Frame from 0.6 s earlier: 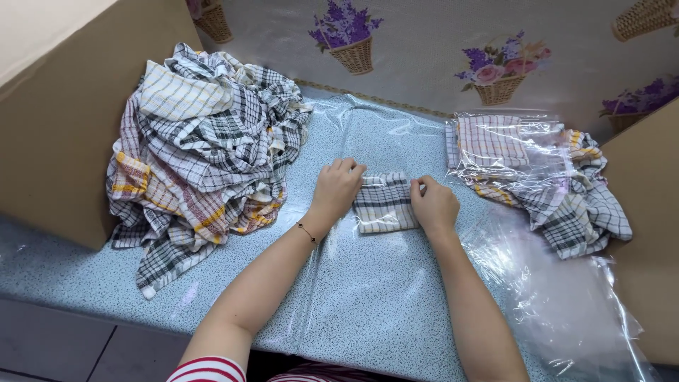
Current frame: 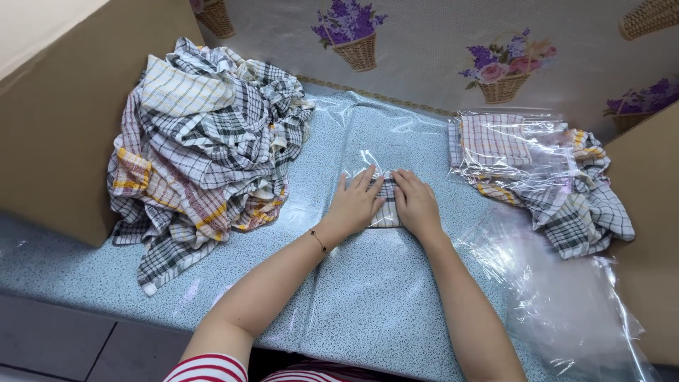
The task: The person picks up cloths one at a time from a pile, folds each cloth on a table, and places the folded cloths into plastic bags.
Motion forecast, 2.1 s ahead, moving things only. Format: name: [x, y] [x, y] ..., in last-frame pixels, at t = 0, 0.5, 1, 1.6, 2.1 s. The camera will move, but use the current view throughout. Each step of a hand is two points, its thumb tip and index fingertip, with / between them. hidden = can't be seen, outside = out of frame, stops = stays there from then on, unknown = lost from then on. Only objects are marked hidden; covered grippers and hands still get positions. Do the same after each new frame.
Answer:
folded plaid cloth in clear plastic bag: [386, 199] [389, 200] [389, 194] [392, 177] [395, 173]
left hand: [385, 196]/[383, 179] [364, 176]/[341, 157] [363, 165]/[344, 158] [376, 176]/[374, 163] [380, 179]/[375, 164]
right hand: [396, 187]/[392, 173] [419, 176]/[426, 174] [416, 178]/[430, 163] [415, 178]/[425, 158] [412, 177]/[414, 170]

